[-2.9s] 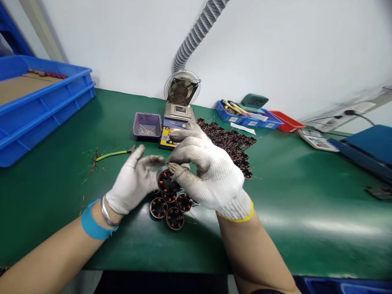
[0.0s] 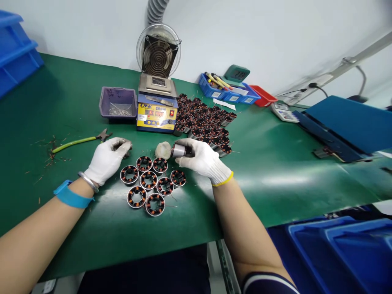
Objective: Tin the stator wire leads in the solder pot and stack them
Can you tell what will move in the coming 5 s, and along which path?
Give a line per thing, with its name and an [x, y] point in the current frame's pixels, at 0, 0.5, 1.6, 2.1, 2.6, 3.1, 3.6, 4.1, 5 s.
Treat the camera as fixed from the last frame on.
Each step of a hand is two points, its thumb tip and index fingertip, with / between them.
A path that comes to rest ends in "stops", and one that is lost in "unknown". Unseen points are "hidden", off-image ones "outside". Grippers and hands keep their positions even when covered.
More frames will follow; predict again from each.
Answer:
copper-wound stator: [180, 150] [180, 148] [168, 54] [165, 54] [192, 71] [192, 171] stops
copper-wound stator: hidden hidden hidden hidden hidden [230, 148] [226, 150] [127, 153] [113, 146]
left hand: [130, 144]/[130, 147] [131, 144]/[130, 146] [134, 141]/[135, 142] [135, 141]/[137, 142] [136, 142]/[135, 142] [135, 143]/[134, 143] [131, 140]/[131, 140] [124, 145]/[135, 142] [93, 128]/[107, 132]
right hand: [178, 162]/[175, 143] [180, 157]/[177, 138] [165, 65]/[167, 56] [158, 63]/[165, 59] [196, 61]/[190, 73] [188, 184]/[186, 162] [222, 156]/[224, 140] [132, 171]/[115, 136] [139, 136]/[134, 140]

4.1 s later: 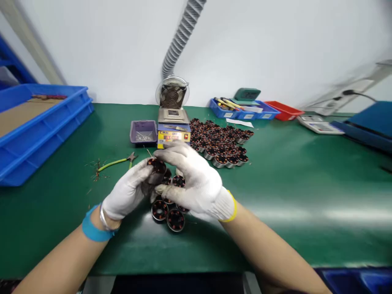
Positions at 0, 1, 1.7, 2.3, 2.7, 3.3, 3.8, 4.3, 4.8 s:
copper-wound stator: [157, 169] [147, 165] [165, 177] [138, 160] [151, 170] [160, 164] [203, 163] [205, 164] [199, 167]
left hand: [152, 165]/[158, 162] [133, 153]/[139, 156] unknown
right hand: [158, 183]/[149, 159] [162, 158]/[159, 161] [166, 168]/[163, 169] [154, 173]/[149, 149] [161, 175]/[148, 158] [171, 167]/[159, 151] [204, 172]/[201, 158] [206, 175]/[200, 160] [201, 175]/[195, 160]

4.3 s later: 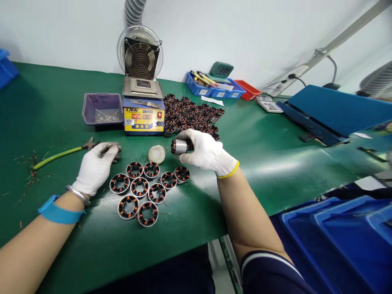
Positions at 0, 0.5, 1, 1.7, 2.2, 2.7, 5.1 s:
copper-wound stator: [180, 146] [173, 150] [173, 151] [151, 56] [148, 57] [176, 72] hidden
left hand: [119, 147]/[118, 147] [120, 147]/[119, 147] [120, 149]/[120, 148] [121, 146]/[123, 147] [121, 147]/[124, 147] [122, 147]/[122, 148] [90, 150]/[89, 155]
right hand: [181, 158]/[175, 141] [175, 159]/[170, 143] [176, 153]/[167, 144] [153, 76]/[148, 60] [143, 67]/[150, 64] [182, 80]/[179, 86] [128, 161]/[126, 169]

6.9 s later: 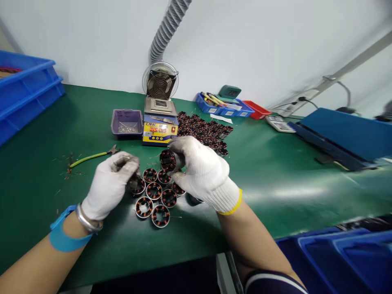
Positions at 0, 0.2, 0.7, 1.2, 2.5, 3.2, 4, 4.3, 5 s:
copper-wound stator: hidden [198, 195] [198, 195] [198, 195] [198, 195] [198, 195] [198, 195] [192, 206] [183, 224]
copper-wound stator: [170, 159] [190, 158] [183, 160] [190, 155] [164, 83] [180, 129] [200, 189] [187, 180] [183, 186]
left hand: [139, 160]/[133, 166] [127, 149]/[125, 154] [136, 152]/[134, 155] [137, 153]/[135, 156] [139, 153]/[140, 157] [140, 153]/[139, 157] [155, 236]/[152, 190] [160, 222]/[157, 190] [155, 233]/[160, 200]
right hand: [176, 166]/[169, 148] [191, 165]/[190, 151] [185, 167]/[179, 154] [189, 163]/[186, 147] [157, 94]/[160, 87] unknown

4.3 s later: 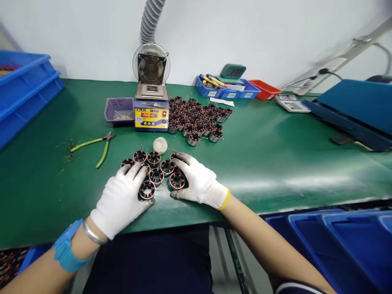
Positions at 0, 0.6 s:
copper-wound stator: [176, 180] [165, 194]
left hand: [148, 195]/[146, 169] [144, 204]/[149, 177]
right hand: [173, 195]/[172, 159] [161, 207]/[157, 168]

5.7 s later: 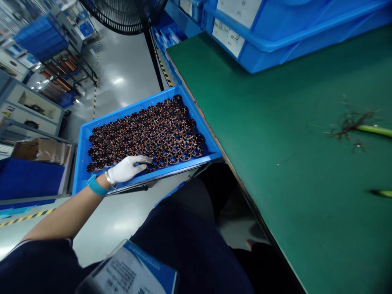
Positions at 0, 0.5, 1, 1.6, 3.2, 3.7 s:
left hand: [145, 166]/[148, 162] [140, 168]/[140, 166] [111, 158]/[123, 164] [116, 174]/[121, 172] [119, 168]/[116, 167] unknown

